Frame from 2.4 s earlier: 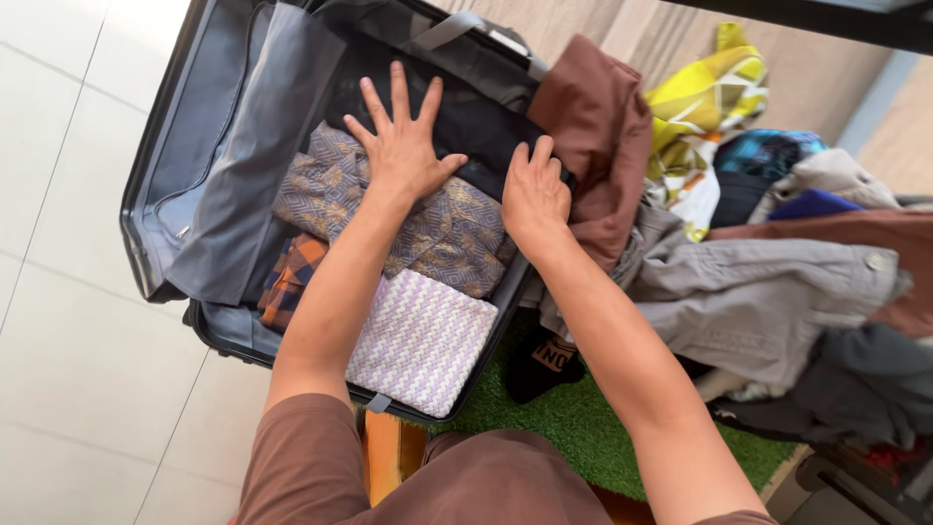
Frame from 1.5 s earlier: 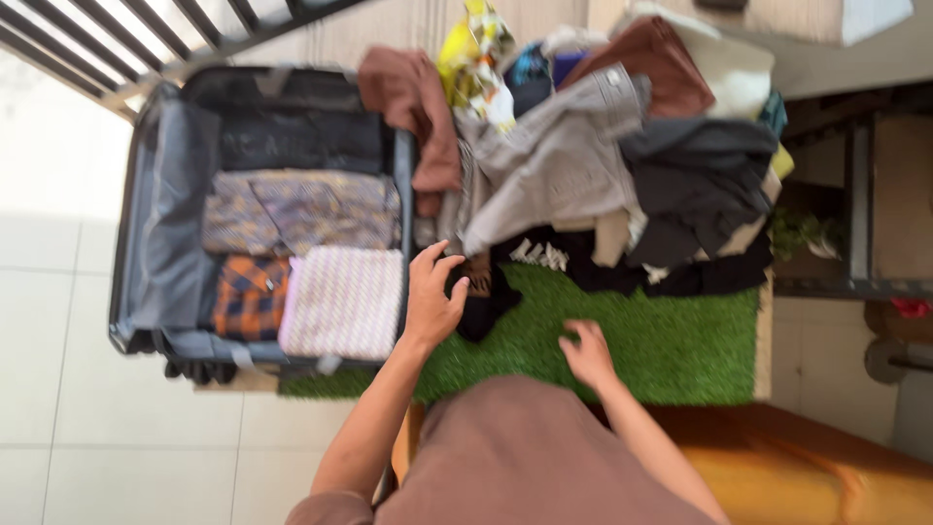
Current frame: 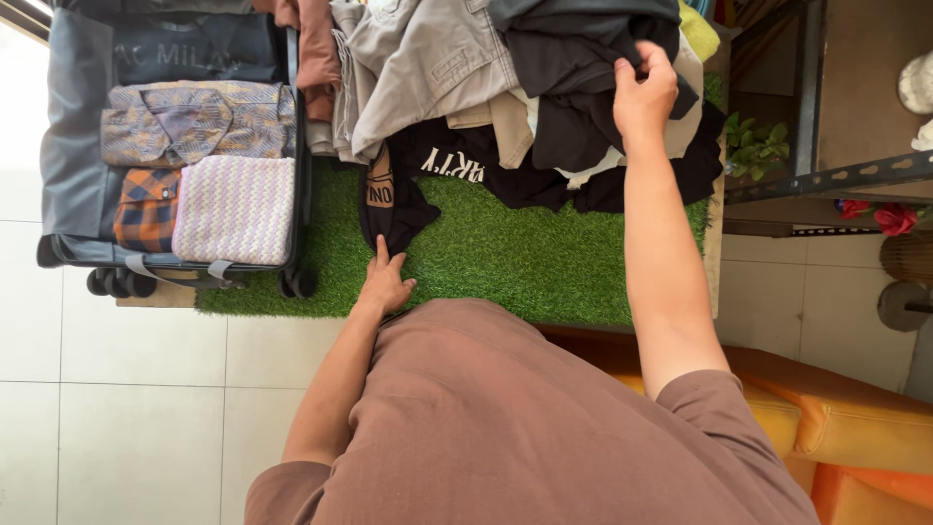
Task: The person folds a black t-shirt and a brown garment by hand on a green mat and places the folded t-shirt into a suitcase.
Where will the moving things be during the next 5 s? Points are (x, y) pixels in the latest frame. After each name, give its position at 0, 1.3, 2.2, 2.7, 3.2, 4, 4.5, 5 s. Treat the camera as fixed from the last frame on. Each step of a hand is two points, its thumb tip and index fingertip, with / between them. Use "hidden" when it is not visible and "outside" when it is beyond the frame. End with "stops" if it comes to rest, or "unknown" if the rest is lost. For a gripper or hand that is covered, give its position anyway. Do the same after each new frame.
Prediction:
black t-shirt with white graphic print: (586, 66) (500, 246) (350, 190) (189, 272) (423, 211) (397, 353) (466, 148) (478, 162)
left hand: (413, 282)/(403, 252) (349, 377)/(359, 348) (91, 297)/(93, 245) (37, 387)/(12, 358) (81, 324)/(92, 297) (110, 294)/(100, 278) (316, 48)/outside (345, 309)/(326, 294)
right hand: (621, 60)/(632, 47) (605, 181)/(632, 164) (563, 35)/outside (658, 4)/outside unknown

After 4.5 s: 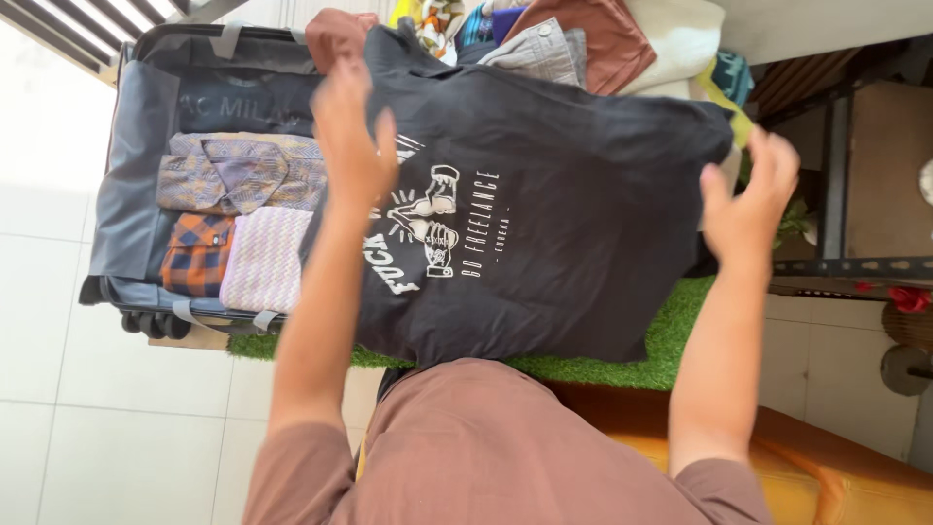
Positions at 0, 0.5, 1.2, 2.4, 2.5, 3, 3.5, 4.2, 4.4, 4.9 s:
left hand: (386, 121)/(357, 74) (378, 355)/(361, 339) (376, 335)/(374, 328) (382, 367)/(371, 353) (380, 367)/(372, 362) (344, 355)/(356, 344) (373, 383)/(370, 370) (360, 384)/(359, 366) (365, 389)/(365, 371) (340, 361)/(342, 366)
right hand: (711, 176)/(753, 140) (623, 346)/(653, 339) (648, 343)/(645, 338) (649, 350)/(648, 348) (649, 350)/(647, 347) (657, 344)/(662, 333) (628, 330)/(635, 332) (677, 342)/(683, 339) (665, 343)/(668, 343) (665, 334)/(665, 335)

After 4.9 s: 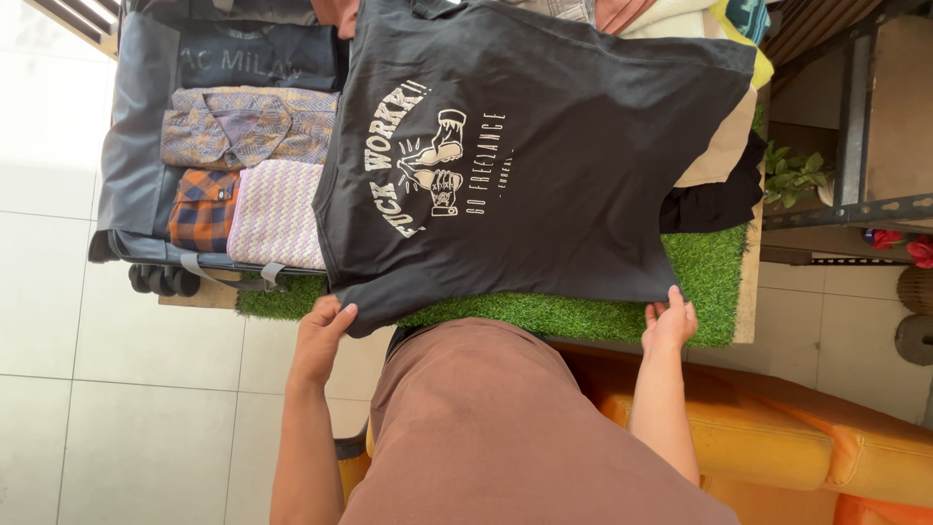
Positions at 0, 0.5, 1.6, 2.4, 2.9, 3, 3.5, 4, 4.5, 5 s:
black t-shirt with white graphic print: (516, 157) (521, 155) (515, 133) (528, 131) (524, 142) (525, 142) (511, 143) (507, 146) (510, 140) (509, 138)
left hand: (352, 308)/(354, 314) (336, 233)/(340, 234) (334, 212)/(323, 213) (318, 204)/(324, 208) (286, 196)/(291, 204) (278, 190)/(283, 194) (235, 135)/(242, 153) (267, 201)/(269, 211) (305, 216)/(296, 220) (314, 215)/(290, 207)
right hand: (675, 288)/(675, 290) (703, 255)/(694, 253) (643, 237)/(644, 237) (657, 237)/(654, 236) (703, 243)/(703, 238) (715, 238)/(714, 233) (780, 205)/(779, 201) (709, 241)/(711, 237) (670, 246)/(671, 244) (660, 243)/(663, 240)

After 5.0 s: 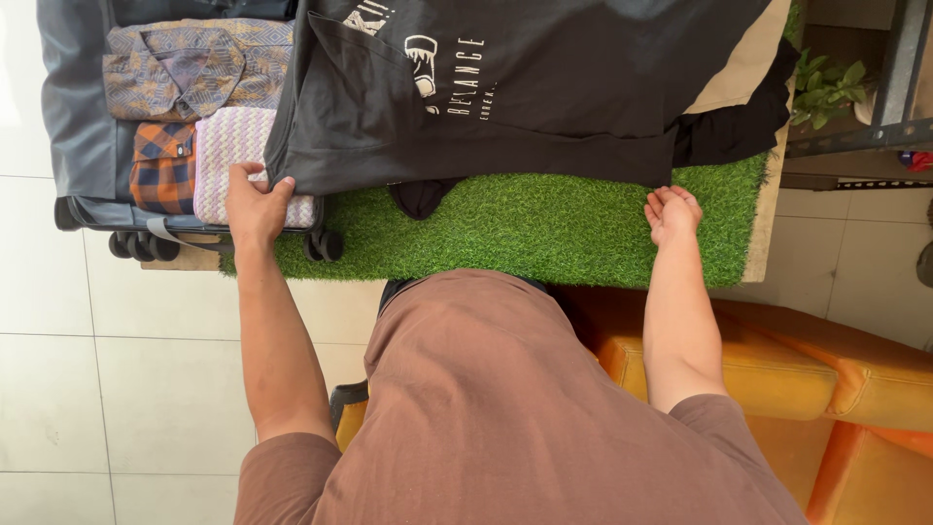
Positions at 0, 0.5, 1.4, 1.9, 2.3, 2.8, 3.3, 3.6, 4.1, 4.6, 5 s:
black t-shirt with white graphic print: (496, 80) (496, 80) (496, 87) (495, 95) (491, 92) (492, 88) (494, 84) (493, 85) (489, 88) (487, 128) (484, 135)
left hand: (289, 182)/(262, 174) (294, 179)/(268, 173) (292, 183)/(281, 186) (287, 179)/(282, 186) (284, 179)/(280, 187) (284, 180)/(281, 185) (284, 180)/(282, 185) (284, 180)/(282, 185) (276, 192)/(260, 206) (275, 197)/(256, 210) (274, 204)/(256, 215)
right hand: (664, 189)/(667, 184) (659, 185)/(652, 182) (668, 182)/(663, 182) (670, 171)/(664, 172) (672, 175)/(667, 176) (677, 181)/(673, 181) (675, 186)/(671, 187) (677, 188)/(674, 187) (681, 195)/(680, 190) stops

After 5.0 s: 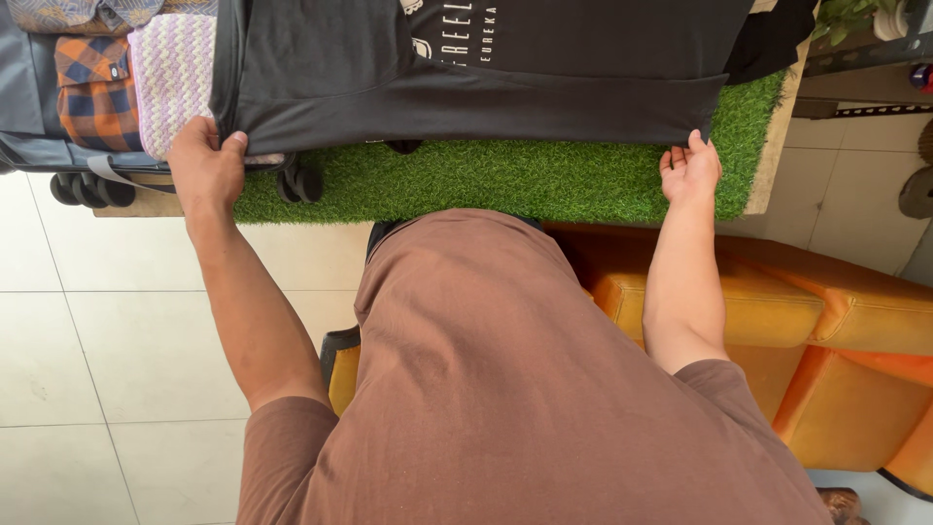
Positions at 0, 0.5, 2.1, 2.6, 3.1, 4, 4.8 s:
black t-shirt with white graphic print: (481, 55) (478, 51) outside outside (488, 18) (476, 43) (477, 51)
right hand: (697, 131)/(695, 129) (693, 140)/(694, 135) outside outside outside (687, 76)/(694, 52) (680, 81)/(673, 99)

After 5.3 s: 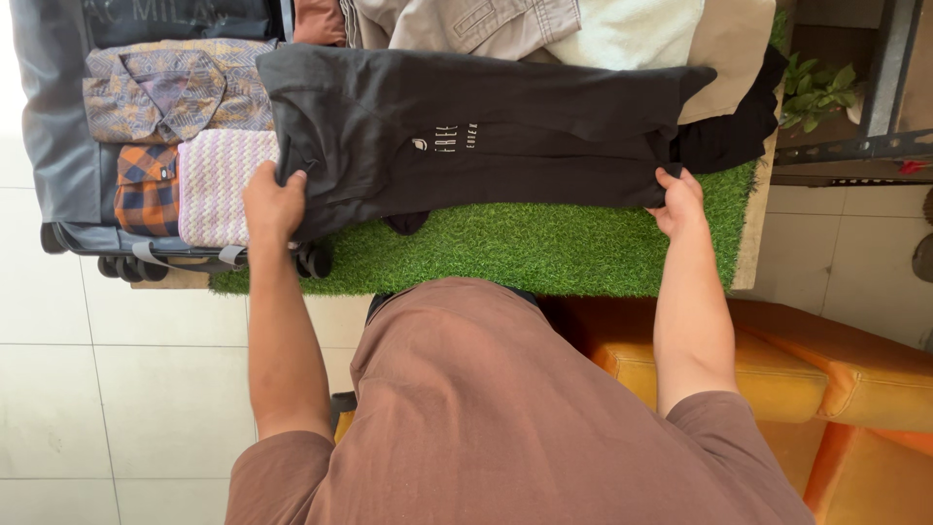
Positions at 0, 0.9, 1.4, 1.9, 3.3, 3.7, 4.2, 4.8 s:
black t-shirt with white graphic print: (474, 134) (464, 194) (462, 202) (460, 195) (466, 186) (466, 187) (464, 191) (457, 182)
left hand: (302, 172)/(280, 172) (288, 224)/(271, 221) (301, 234)/(275, 228) (301, 232)/(275, 223) (302, 214)/(279, 207) (305, 216)/(281, 207) (304, 217)/(282, 208) (294, 211)/(277, 202)
right hand: (661, 168)/(659, 160) (656, 232)/(658, 229) (650, 229)/(661, 228) (653, 183)/(655, 187) (635, 170)/(650, 167) (654, 169)/(677, 148) (646, 218)/(665, 213) (629, 247)/(666, 250)

